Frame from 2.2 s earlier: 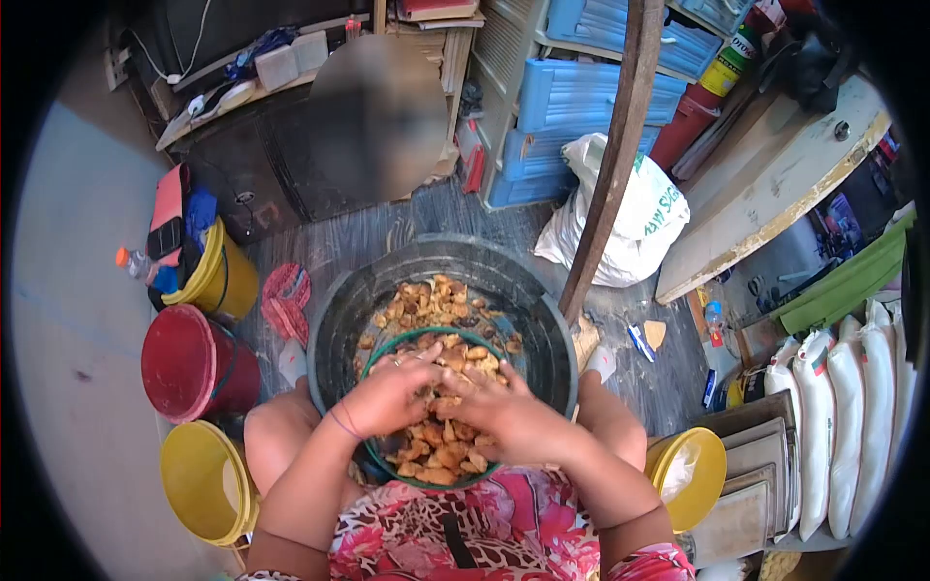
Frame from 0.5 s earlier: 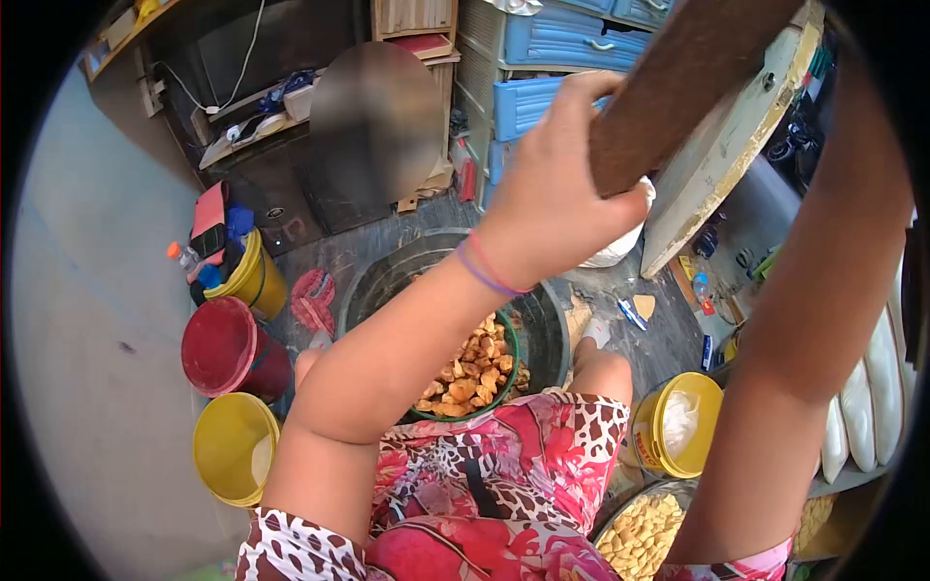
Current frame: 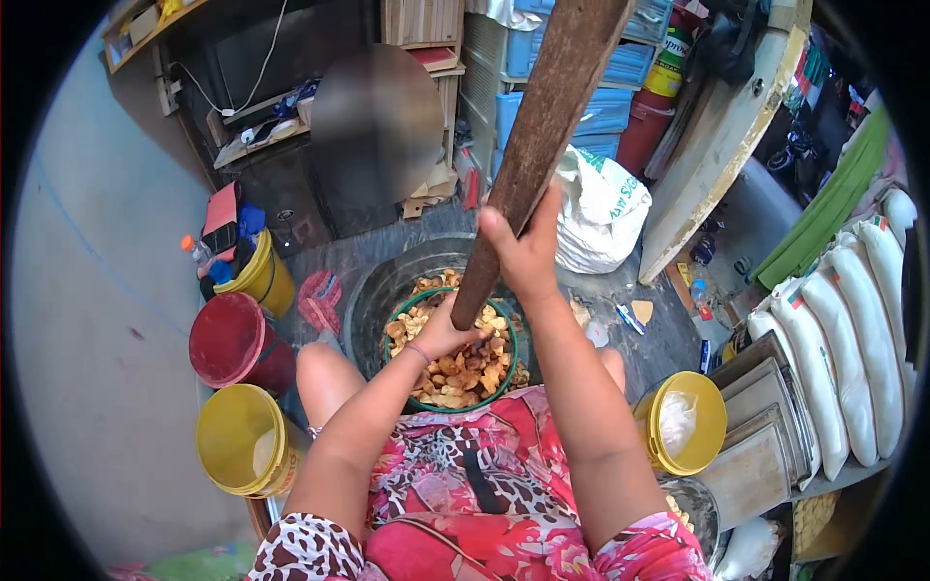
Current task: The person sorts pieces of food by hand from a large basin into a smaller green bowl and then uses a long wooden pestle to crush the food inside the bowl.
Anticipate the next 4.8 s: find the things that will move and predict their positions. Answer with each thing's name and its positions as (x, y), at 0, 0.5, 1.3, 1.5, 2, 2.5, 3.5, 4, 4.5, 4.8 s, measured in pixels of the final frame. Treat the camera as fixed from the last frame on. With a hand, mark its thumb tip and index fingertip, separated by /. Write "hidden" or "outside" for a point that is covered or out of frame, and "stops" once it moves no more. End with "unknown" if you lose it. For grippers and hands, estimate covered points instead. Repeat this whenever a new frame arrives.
long wooden pestle: (538, 145) (524, 179) (530, 154) (513, 174) (493, 174) (510, 168) (530, 139) (512, 150) (519, 122) (494, 163)
left hand: (484, 328)/(473, 288) (583, 121)/(585, 78) (517, 272)/(509, 225) (552, 156)/(557, 121) (481, 307)/(475, 272) (541, 187)/(515, 110) (568, 178)/(550, 125) (490, 279)/(480, 247) (546, 142)/(545, 108) (482, 285)/(474, 249)
right hand: (481, 219)/(514, 179) outside (474, 201)/(526, 156) outside (443, 265)/(475, 230) outside/(524, 1) outside (469, 240)/(486, 198) (494, 18)/outside (455, 238)/(468, 194)

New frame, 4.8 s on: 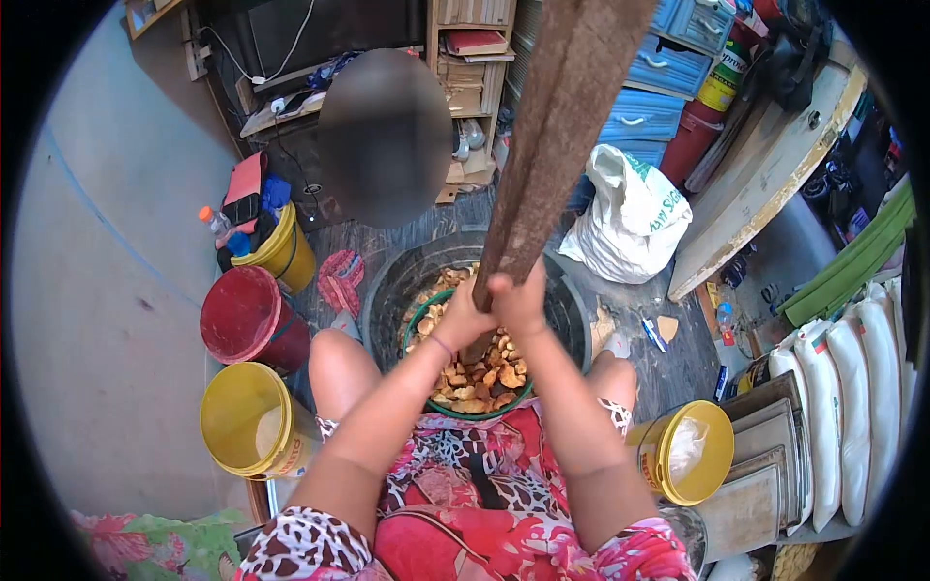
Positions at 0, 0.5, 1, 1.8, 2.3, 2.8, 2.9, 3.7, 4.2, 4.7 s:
long wooden pestle: (545, 167) (572, 160) (614, 178) (518, 130) (625, 137) (602, 163) (625, 162) (539, 137) (584, 135) (541, 158)
left hand: (518, 299)/(513, 258) (575, 265)/(574, 205) (525, 338)/(523, 299) (525, 232)/(514, 178) (529, 300)/(530, 249) (560, 278)/(560, 233) (527, 319)/(529, 289) (526, 244)/(522, 197) (520, 291)/(517, 252) (527, 273)/(519, 223)
right hand: (499, 256)/(516, 202) (576, 112)/(610, 69) (519, 315)/(521, 270) (479, 132)/(522, 90) (513, 238)/(563, 179) (545, 201)/(585, 169) (510, 274)/(538, 247) (490, 170)/(520, 140) (482, 243)/(542, 187) (502, 187)/(529, 143)

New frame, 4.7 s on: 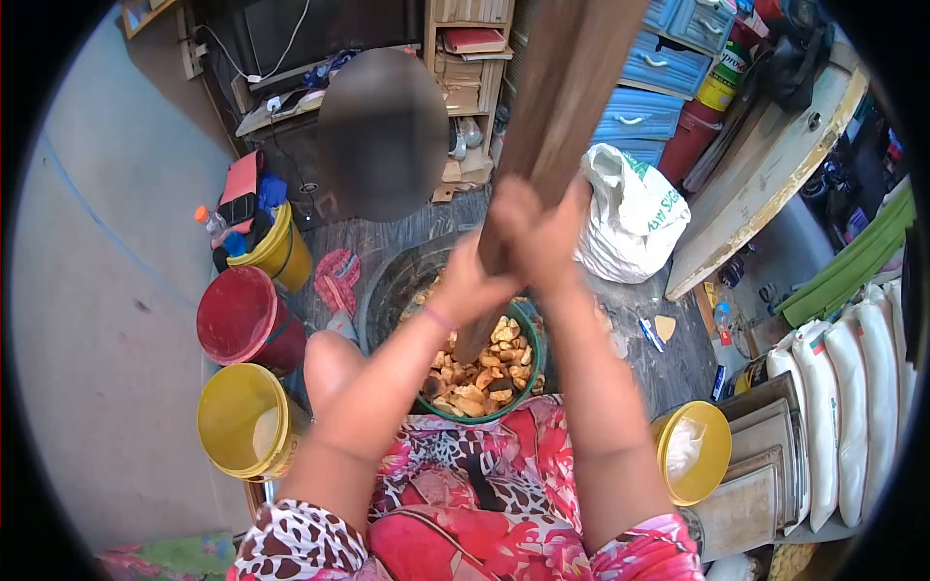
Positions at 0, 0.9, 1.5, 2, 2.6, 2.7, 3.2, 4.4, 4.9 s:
long wooden pestle: (541, 160) (596, 175) (654, 180) (640, 191) (593, 152) (588, 163) (639, 170) (603, 150) (621, 152)
left hand: (526, 277)/(518, 226) (586, 283)/(574, 203) (568, 323)/(576, 267) (516, 359)/(520, 322) (625, 226)/(600, 143) (583, 270)/(565, 184) (514, 350)/(515, 300) (633, 223)/(629, 167) (515, 339)/(519, 302)
right hand: (501, 189)/(529, 144) (576, 178)/(612, 131) (575, 256)/(600, 197) (497, 345)/(513, 305) unknown

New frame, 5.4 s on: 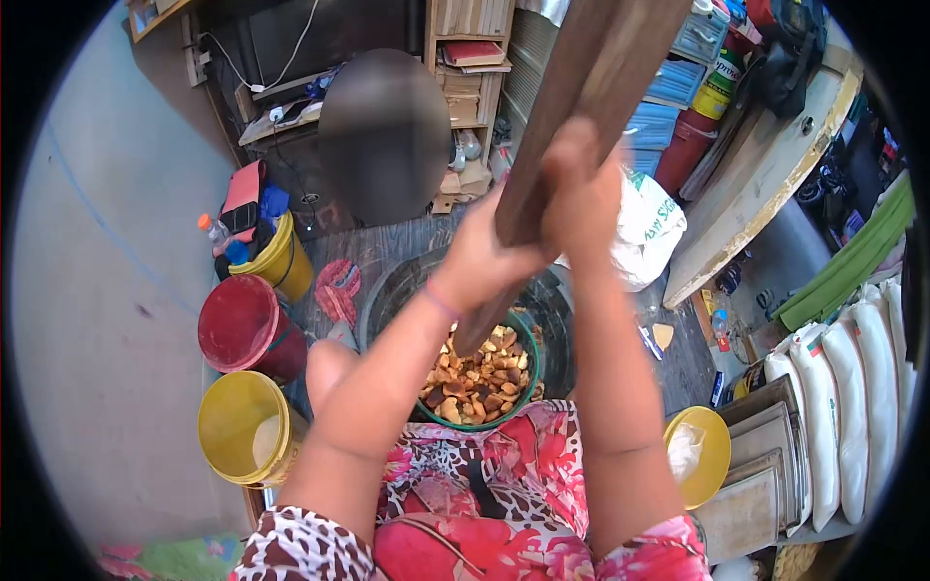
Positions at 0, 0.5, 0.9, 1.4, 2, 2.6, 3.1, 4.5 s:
long wooden pestle: (549, 160) (601, 152) (586, 144) (641, 159) (612, 159) (642, 179) (618, 188) (560, 168)
left hand: (559, 248)/(549, 179) (530, 328)/(526, 272) (608, 210)/(588, 143) (546, 323)/(542, 269) (521, 327)/(512, 292) (710, 176)/(691, 135) (547, 329)/(543, 289) (587, 218)/(587, 169)
right hand: (538, 129)/(565, 109) (512, 272)/(543, 214) (600, 65)/(641, 50) (559, 263)/(580, 200) (542, 289)/(530, 253) unknown

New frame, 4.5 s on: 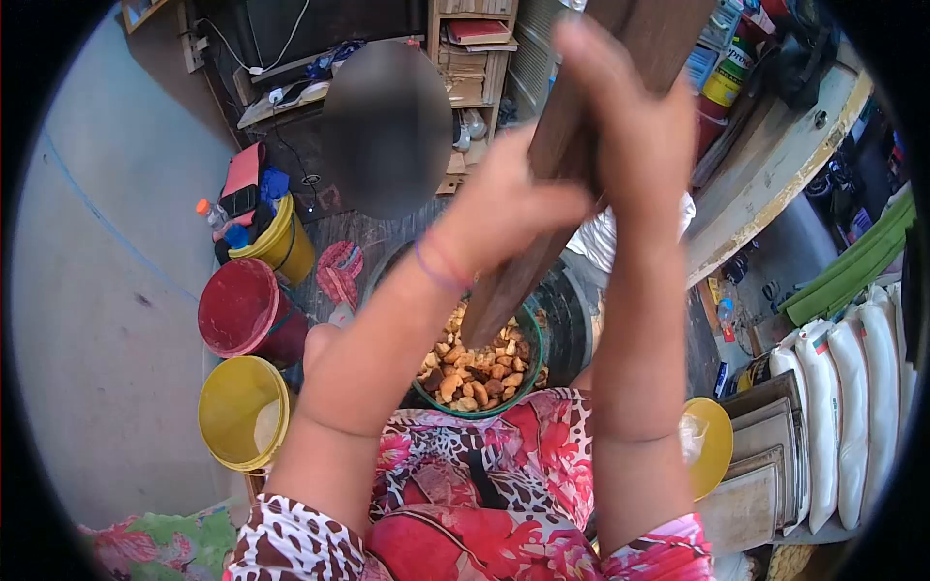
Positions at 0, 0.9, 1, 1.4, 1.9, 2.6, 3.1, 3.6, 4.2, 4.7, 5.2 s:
long wooden pestle: (570, 145) (604, 139) (581, 143) (602, 151) (564, 114) (618, 117) (615, 146) (638, 141) (599, 165) (596, 160) (608, 161)
left hand: (598, 201)/(598, 148) (660, 133)/(650, 83) (605, 200)/(603, 142) (516, 327)/(522, 294) (612, 138)/(601, 81) (650, 180)/(632, 103) (519, 320)/(522, 285) (694, 140)/(685, 94) (525, 313)/(527, 276) (452, 339)/(461, 333) (449, 342)/(454, 336)

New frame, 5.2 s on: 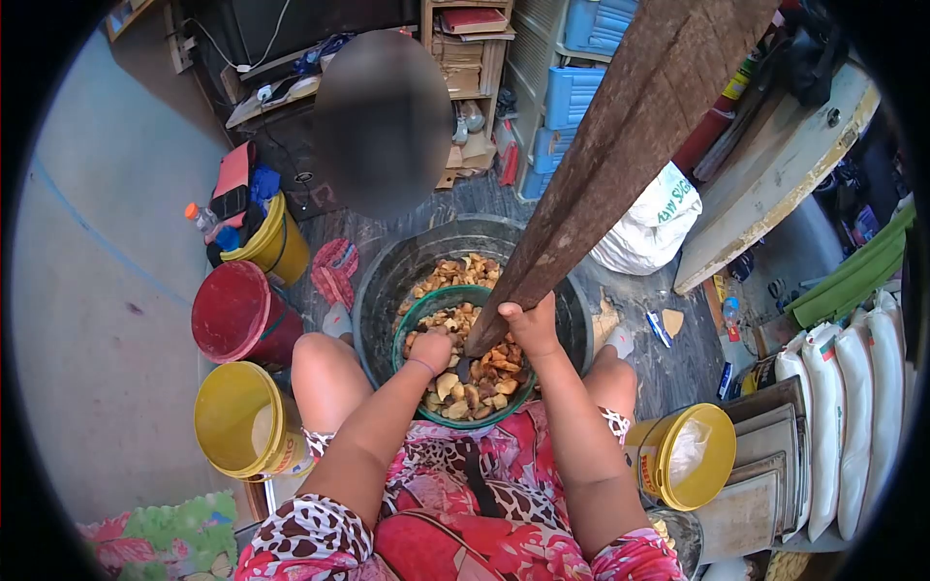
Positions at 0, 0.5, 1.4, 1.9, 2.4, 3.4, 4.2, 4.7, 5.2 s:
long wooden pestle: (613, 160) (621, 151) (631, 132) (560, 151) (575, 149) (651, 175) (608, 152) (580, 146) (588, 156)
left hand: (444, 348)/(450, 341) (448, 320)/(449, 328) (370, 423)/(403, 377) (461, 323)/(463, 256) (720, 108)/(666, 22) (738, 168)/(714, 85) (593, 291)/(597, 217) (492, 347)/(494, 316) (654, 180)/(662, 96)

